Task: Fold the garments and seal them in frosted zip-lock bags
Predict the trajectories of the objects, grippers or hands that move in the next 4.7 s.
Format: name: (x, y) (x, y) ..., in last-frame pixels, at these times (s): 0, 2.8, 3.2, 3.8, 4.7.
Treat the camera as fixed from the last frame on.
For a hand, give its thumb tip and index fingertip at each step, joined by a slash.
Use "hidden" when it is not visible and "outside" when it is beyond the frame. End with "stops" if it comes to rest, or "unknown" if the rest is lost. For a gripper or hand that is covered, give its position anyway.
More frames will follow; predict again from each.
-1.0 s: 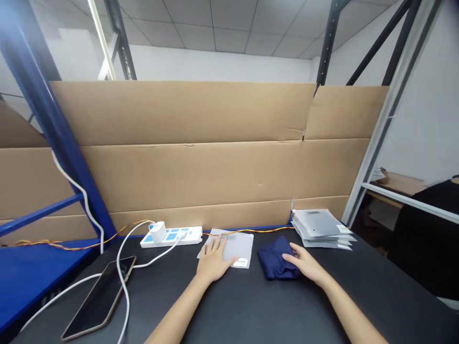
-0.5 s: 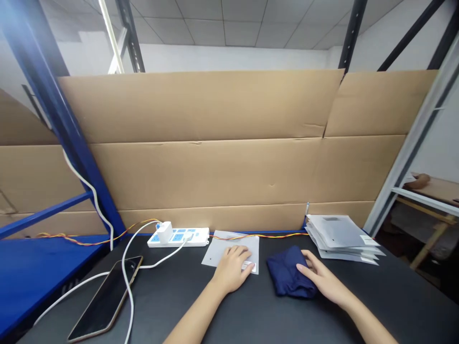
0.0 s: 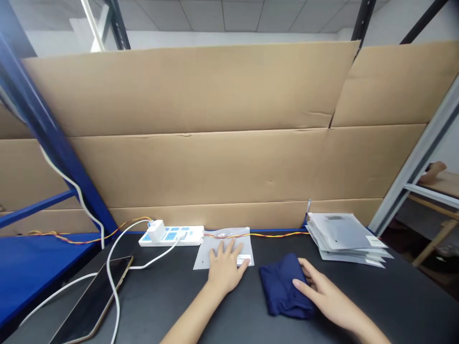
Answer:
navy blue garment: (287, 287) outside (273, 341) (261, 312) (261, 317)
left hand: (246, 259)/(243, 243) outside/(230, 318) (233, 313)/(233, 313) (216, 252)/(220, 263) (217, 251)/(223, 263)

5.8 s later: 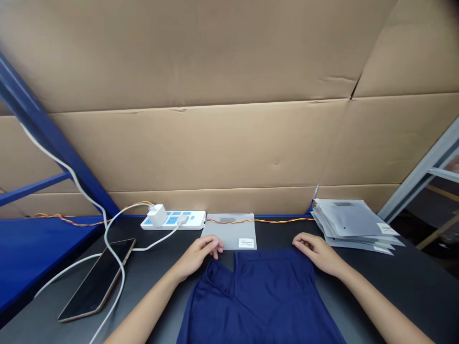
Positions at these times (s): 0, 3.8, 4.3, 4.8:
navy blue garment: (262, 301) hidden hidden (290, 306)

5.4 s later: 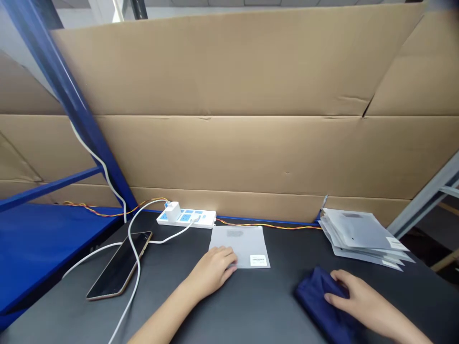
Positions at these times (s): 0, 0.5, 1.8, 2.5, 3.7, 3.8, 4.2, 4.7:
navy blue garment: (324, 302) (307, 270) (278, 289) (282, 307) hidden hidden hidden hidden
frosted zip-lock bag: (240, 247) (233, 295) (255, 330) (262, 339) (267, 325) (267, 322) stops
left hand: (235, 266)/(236, 268) (230, 271)/(236, 266) (266, 304)/(255, 295) (270, 321)/(263, 315) (256, 288)/(251, 293) (255, 285)/(250, 292) (252, 282)/(247, 290) (252, 270)/(254, 277)
right hand: (326, 290)/(327, 285) (310, 261)/(310, 250) (286, 308)/(269, 274) (296, 342)/(281, 326) (288, 279)/(282, 307) (287, 277)/(279, 295) (288, 277)/(283, 290) (274, 279)/(276, 286)

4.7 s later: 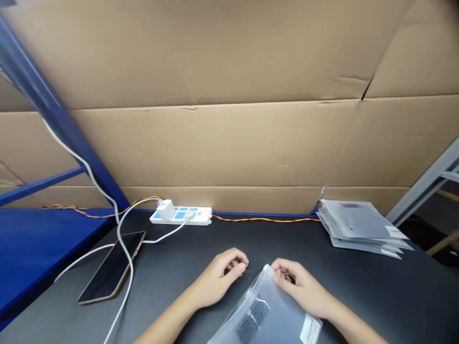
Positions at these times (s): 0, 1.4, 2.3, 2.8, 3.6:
frosted zip-lock bag: (267, 313) (226, 283) (168, 250) (175, 249) (175, 249)
frosted zip-lock bag: (361, 221) (361, 221) (361, 220) (292, 274) (287, 314)
left hand: (248, 267)/(251, 273) (260, 310)/(270, 285) (212, 253)/(221, 248) (244, 274)/(248, 273) (240, 275)/(237, 281)
right hand: (272, 275)/(274, 282) (273, 273)/(268, 251) (354, 234)/(346, 225) (280, 285)/(269, 286) (291, 268)/(291, 276)

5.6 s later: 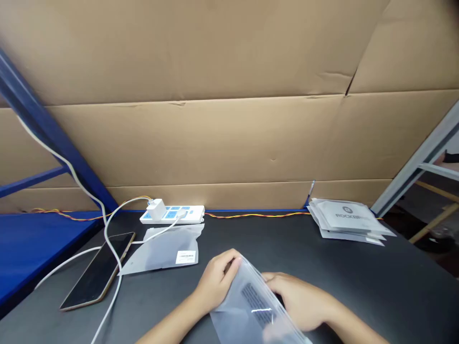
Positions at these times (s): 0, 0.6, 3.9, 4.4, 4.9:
frosted zip-lock bag: (251, 311) (254, 305) (245, 236) stops
navy blue garment: (276, 320) (291, 236) (258, 304) (257, 325) (270, 312)
left hand: (240, 258)/(242, 270) (240, 281)/(248, 266) (205, 325)/(207, 331) unknown
right hand: (267, 336)/(262, 315) (298, 232)/(300, 230) (319, 310)/(314, 299) unknown

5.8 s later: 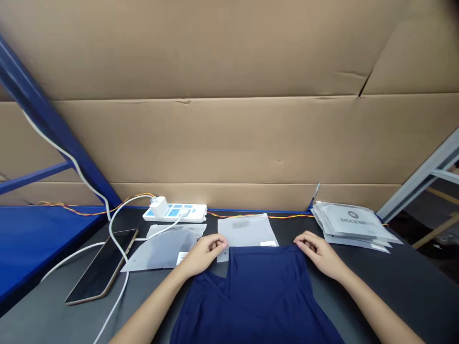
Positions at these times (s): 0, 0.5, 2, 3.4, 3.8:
navy blue garment: (258, 298) (258, 300) (262, 326) hidden (247, 297)
left hand: (227, 243)/(226, 249) (227, 244)/(227, 251) (181, 333)/(186, 324) unknown
right hand: (297, 241)/(294, 245) (298, 242)/(295, 246) (346, 338)/(336, 319) unknown

